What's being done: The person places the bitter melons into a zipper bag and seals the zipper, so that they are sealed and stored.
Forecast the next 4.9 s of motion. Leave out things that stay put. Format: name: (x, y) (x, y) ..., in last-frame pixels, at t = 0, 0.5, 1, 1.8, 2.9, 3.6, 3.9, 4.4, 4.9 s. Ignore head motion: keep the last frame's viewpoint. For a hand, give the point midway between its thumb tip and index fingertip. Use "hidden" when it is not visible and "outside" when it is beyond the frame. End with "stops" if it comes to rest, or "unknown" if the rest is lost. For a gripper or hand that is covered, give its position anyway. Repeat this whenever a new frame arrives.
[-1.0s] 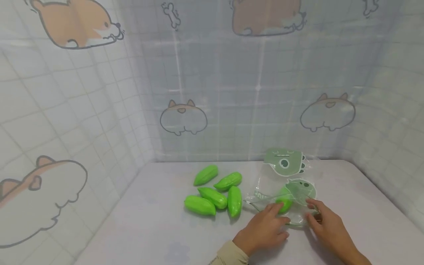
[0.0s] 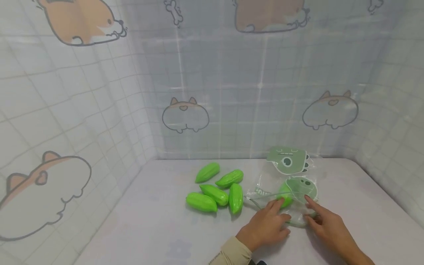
left hand: (286, 226) (285, 224) (287, 220) (267, 216) (218, 204) (187, 194) (184, 195) (187, 196) (192, 198)

